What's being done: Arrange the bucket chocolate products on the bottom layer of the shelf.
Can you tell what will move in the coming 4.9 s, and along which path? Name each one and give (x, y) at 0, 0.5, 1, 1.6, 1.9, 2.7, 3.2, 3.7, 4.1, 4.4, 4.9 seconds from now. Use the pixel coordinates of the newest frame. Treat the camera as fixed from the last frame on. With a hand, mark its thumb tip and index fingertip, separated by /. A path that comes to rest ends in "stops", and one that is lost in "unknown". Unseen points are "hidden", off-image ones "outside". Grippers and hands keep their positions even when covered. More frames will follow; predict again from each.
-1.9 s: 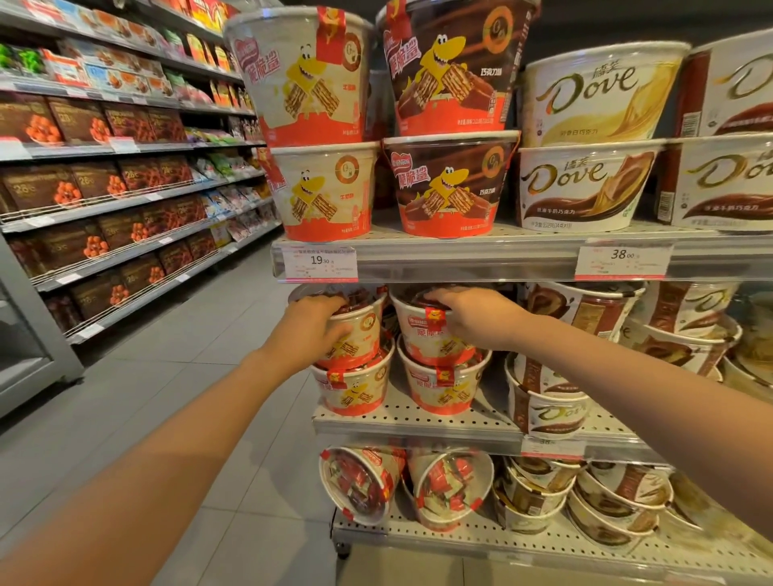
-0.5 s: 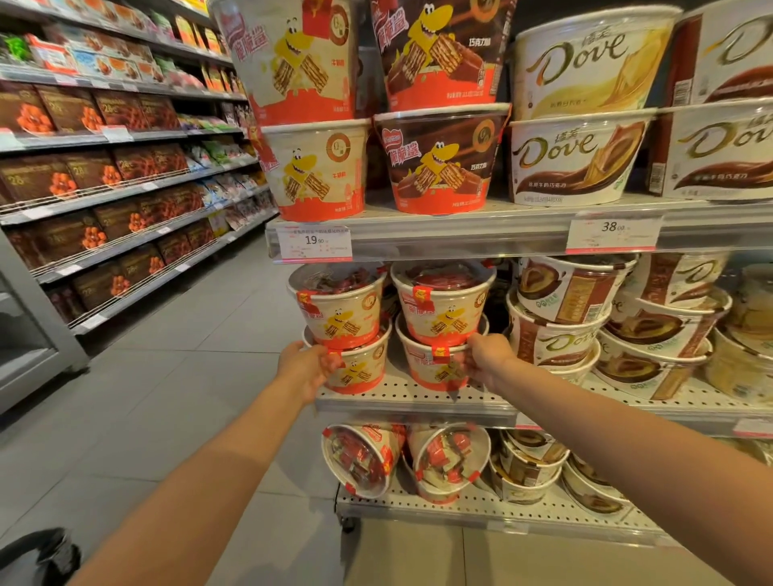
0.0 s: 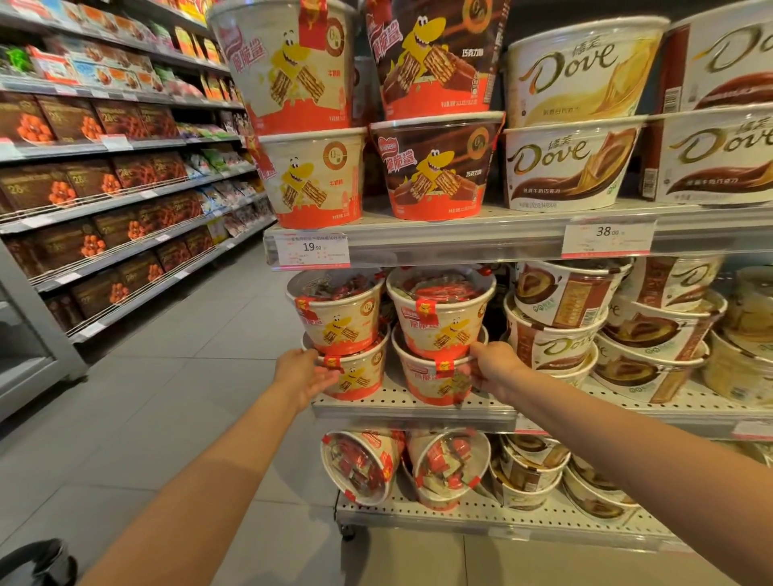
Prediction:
cream and red Nestle wafer tub: (448, 460) (448, 460) (448, 460) (448, 460) (448, 460) (448, 460) (449, 458) (431, 460) (442, 455) stops
left hand: (319, 353)/(315, 351) (311, 354)/(314, 361) (331, 326)/(327, 300) (347, 323)/(344, 295) (345, 320)/(343, 299) (353, 465)/(350, 469) (366, 465)/(366, 476) (340, 448)/(342, 451) (345, 447)/(341, 445) (338, 463)/(334, 434) (364, 466)/(357, 437)
right hand: (468, 346)/(461, 356) (474, 352)/(466, 362) (461, 325)/(451, 304) (437, 313)/(428, 285) (439, 312)/(431, 284) (458, 475)/(456, 480) (460, 467)/(474, 454) (457, 452)/(465, 463) (469, 435)/(464, 440) (475, 431)/(478, 453) (428, 460)/(436, 424)

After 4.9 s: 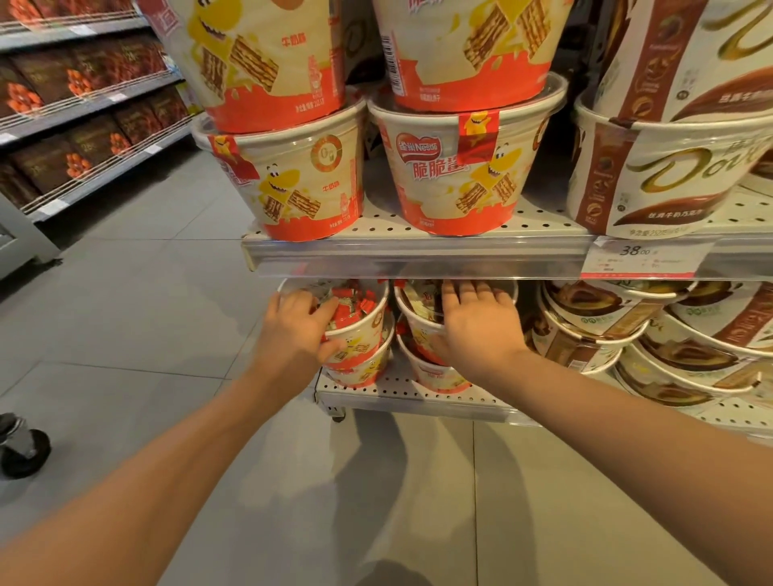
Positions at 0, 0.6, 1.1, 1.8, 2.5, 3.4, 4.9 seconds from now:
cream and red Nestle wafer tub: (444, 320) (443, 319) (441, 318) (443, 318) (450, 318) (462, 310) (450, 318)
cream and red Nestle wafer tub: (437, 373) (437, 373) (437, 373) (437, 373) (437, 373) (449, 370) (463, 371)
left hand: (339, 337)/(329, 300) (348, 335)/(341, 288) (336, 330)/(342, 285) (342, 335)/(335, 296) (316, 355)/(313, 330) (319, 369)/(325, 357) (333, 350)/(335, 315)
right hand: (430, 328)/(445, 280) (458, 326)/(440, 280) (444, 327)/(426, 278) (452, 326)/(426, 285) (501, 329)/(490, 289) (492, 341)/(481, 346) (476, 334)/(447, 297)

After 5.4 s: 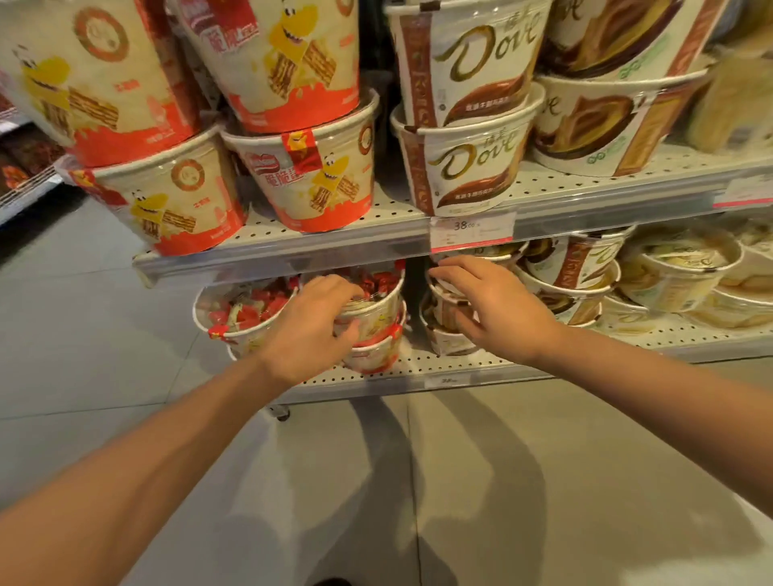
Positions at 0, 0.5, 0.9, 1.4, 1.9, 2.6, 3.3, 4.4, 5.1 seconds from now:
white and brown Dove tub: (577, 256) (577, 256) (563, 271) (571, 263) (580, 261) (581, 259) (575, 261) (568, 259) (561, 260)
white and brown Dove tub: (574, 320) (574, 320) (574, 320) (574, 320) (574, 320) (574, 320) (574, 320) (549, 337) (538, 339)
left hand: (359, 317)/(364, 293) (482, 281)/(459, 259) (484, 267)/(454, 256) (517, 253)/(484, 277) (460, 284)/(435, 259) (436, 246)/(443, 240) (452, 296)/(437, 278) (555, 282)/(556, 287) (545, 283)/(541, 286)
right hand: (449, 308)/(428, 266) (603, 260)/(608, 239) (604, 268)/(608, 237) (577, 249)/(592, 220) (602, 254)/(609, 235) (622, 217)/(629, 230) (642, 254)/(627, 249) (575, 321)/(565, 321) (569, 314)/(564, 316)

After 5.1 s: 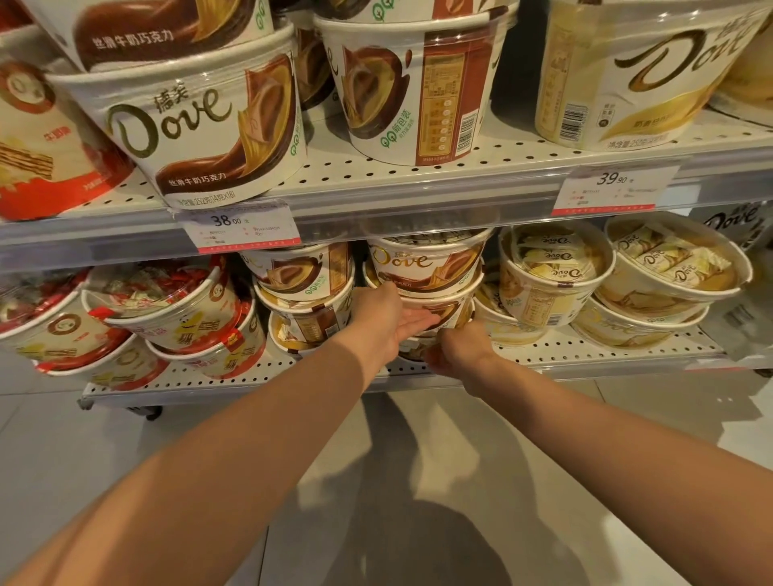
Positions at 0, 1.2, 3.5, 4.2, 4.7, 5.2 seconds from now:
white and brown Dove tub: (300, 272) (300, 272) (292, 276) (285, 278) stops
white and brown Dove tub: (296, 346) (296, 346) (309, 361) stops
white and brown Dove tub: (435, 308) (435, 311) (448, 298) stops
left hand: (396, 290)/(403, 291) (415, 296)/(391, 269) (265, 331)/(272, 343) (264, 339)/(276, 336) (301, 340)/(264, 290) (301, 332)/(278, 303)
right hand: (439, 324)/(439, 324) (482, 284)/(460, 236) (338, 289)/(331, 287) (344, 291)/(332, 303) (340, 287)/(343, 279) (342, 293)/(346, 278)

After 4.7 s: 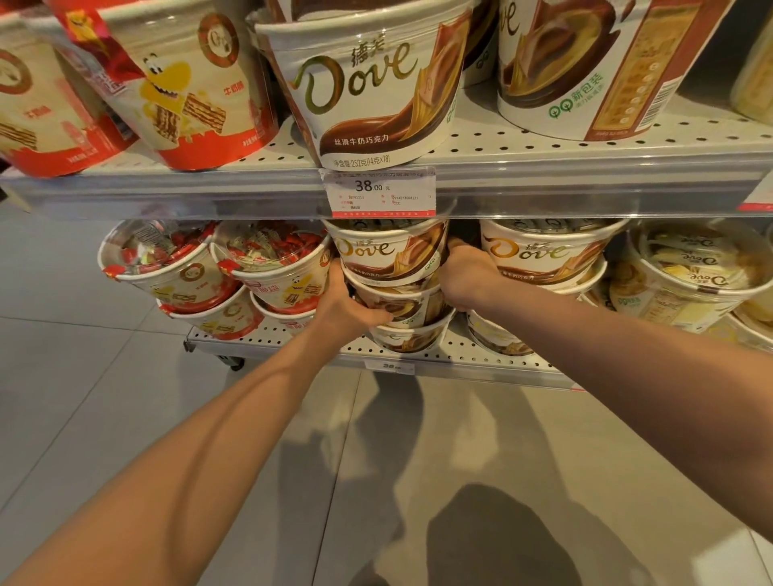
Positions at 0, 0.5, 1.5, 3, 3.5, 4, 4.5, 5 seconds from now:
white and gold Dove tub: (688, 275) (688, 275) (688, 275) (688, 275) (688, 275) (696, 267) (669, 265) (688, 266)
left hand: (397, 316)/(362, 262) (401, 308)/(384, 276) (421, 279)/(352, 245) (362, 285)/(366, 276) (584, 293)/(596, 305) outside/(764, 278) (657, 287)/(701, 290) (675, 292)/(702, 290)
right hand: (445, 267)/(444, 260) (445, 273)/(447, 259) (450, 260)/(435, 259) (454, 271)/(455, 245) (723, 288)/(706, 293) outside outside outside

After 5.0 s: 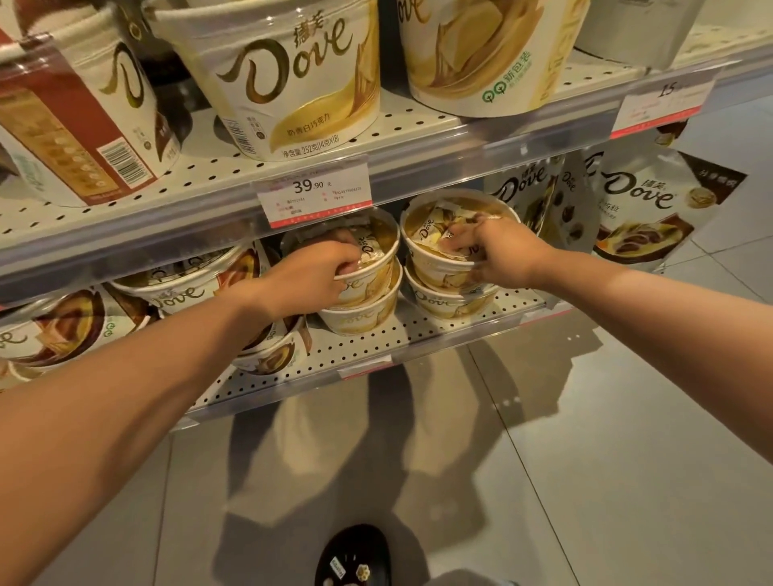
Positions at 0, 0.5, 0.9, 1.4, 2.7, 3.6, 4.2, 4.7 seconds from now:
white and gold Dove tub: (457, 237) (460, 239) (456, 240) (452, 241) (472, 225) stops
white and brown Dove pouch: (572, 205) (572, 205) (572, 205) (572, 205) (608, 222) (613, 216) (725, 178) (725, 178)
white and brown Dove pouch: (646, 208) (646, 208) (646, 208) (646, 208) (654, 201) (677, 203) outside outside
left hand: (339, 284)/(339, 282) (357, 283)/(353, 280) (353, 285)/(345, 278) (349, 280)/(345, 275) (649, 212)/(586, 194) (560, 193)/(564, 201) (693, 183)/(667, 176) outside
right hand: (472, 278)/(443, 241) (478, 269)/(457, 250) (485, 262)/(460, 252) (481, 263)/(459, 255) (670, 186)/(686, 154) (696, 160)/(680, 167) outside/(747, 140) outside

